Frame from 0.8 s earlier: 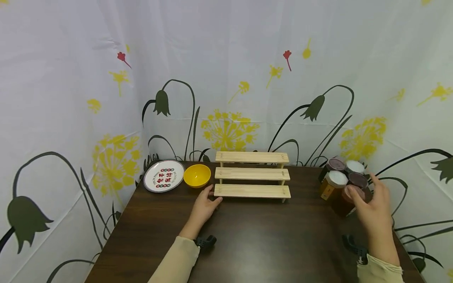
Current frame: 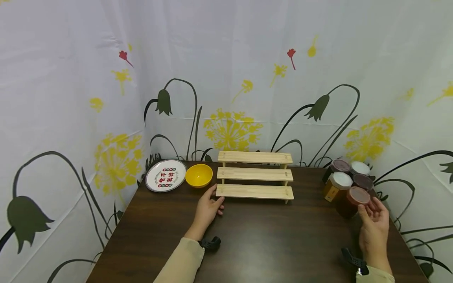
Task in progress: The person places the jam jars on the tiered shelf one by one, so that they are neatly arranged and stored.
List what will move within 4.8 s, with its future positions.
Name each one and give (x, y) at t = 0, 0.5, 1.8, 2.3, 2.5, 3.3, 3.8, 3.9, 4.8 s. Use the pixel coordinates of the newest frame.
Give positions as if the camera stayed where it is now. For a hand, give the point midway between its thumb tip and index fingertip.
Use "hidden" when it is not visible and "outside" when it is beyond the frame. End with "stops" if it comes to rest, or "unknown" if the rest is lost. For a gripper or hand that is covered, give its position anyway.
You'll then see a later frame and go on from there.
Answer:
red jam jar: (352, 202) (352, 202) (348, 205) (347, 206) (347, 206) (313, 186) (270, 161) (264, 157) (240, 145)
right hand: (355, 200) (345, 203) (335, 203) (334, 205) (334, 205) (302, 185) (260, 160) (255, 156) (229, 147)

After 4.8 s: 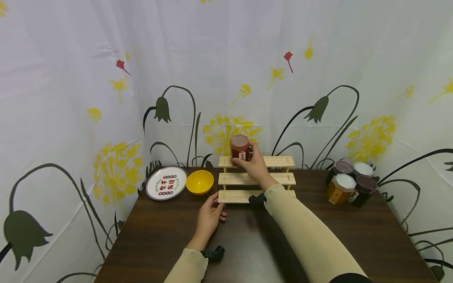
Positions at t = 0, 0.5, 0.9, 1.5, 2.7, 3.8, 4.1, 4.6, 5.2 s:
right hand: (230, 151) (230, 154) (229, 154) (229, 154) (262, 162) (335, 181) (342, 190) (340, 194) (334, 193)

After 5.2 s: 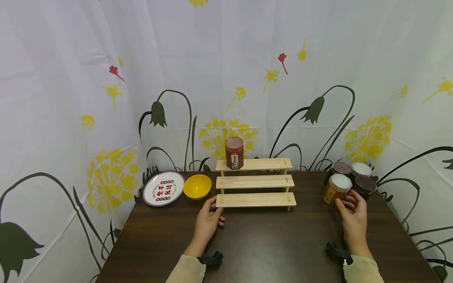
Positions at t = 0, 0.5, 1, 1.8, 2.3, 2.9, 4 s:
yellow jam jar with white lid: (337, 189) (332, 188) (330, 188) (328, 190) (327, 191) (326, 192) (321, 187)
right hand: (333, 194) (328, 195) (325, 195) (321, 195) (320, 195) (316, 196) (309, 185)

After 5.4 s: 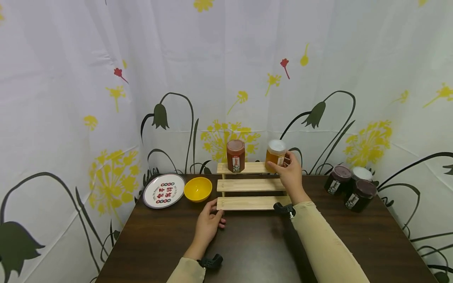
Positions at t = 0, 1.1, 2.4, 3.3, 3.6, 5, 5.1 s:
right hand: (265, 156) (265, 159) (300, 165) (364, 181) (360, 189) (341, 197) (342, 197)

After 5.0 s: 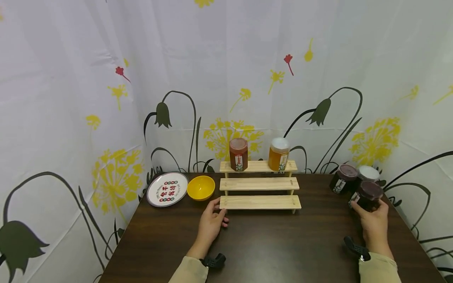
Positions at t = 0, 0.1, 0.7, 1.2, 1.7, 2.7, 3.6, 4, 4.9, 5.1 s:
dark jam jar with purple lid: (366, 196) (366, 196) (364, 196) (372, 198) (363, 191) (291, 184) (256, 178) (253, 175) stops
right hand: (347, 196) (348, 196) (349, 196) (356, 195) (348, 189) (277, 183) (243, 179) (244, 178) (240, 178) (240, 179)

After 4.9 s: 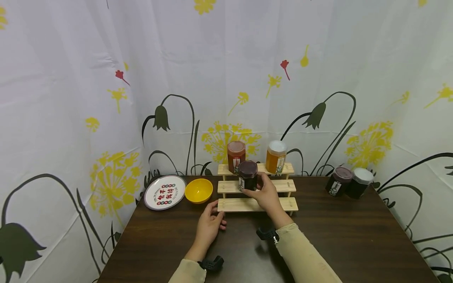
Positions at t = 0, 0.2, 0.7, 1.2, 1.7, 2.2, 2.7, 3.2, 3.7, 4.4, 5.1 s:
dark jam jar with white lid: (359, 183) (359, 183) (359, 183) (359, 183) (359, 183) (359, 183) (359, 183) (357, 183) (358, 183) (360, 186) (367, 193)
right hand: (238, 181) (238, 181) (248, 184) (257, 190) (289, 185) (350, 161) (366, 175) (355, 179) (349, 179) (348, 184) (356, 188)

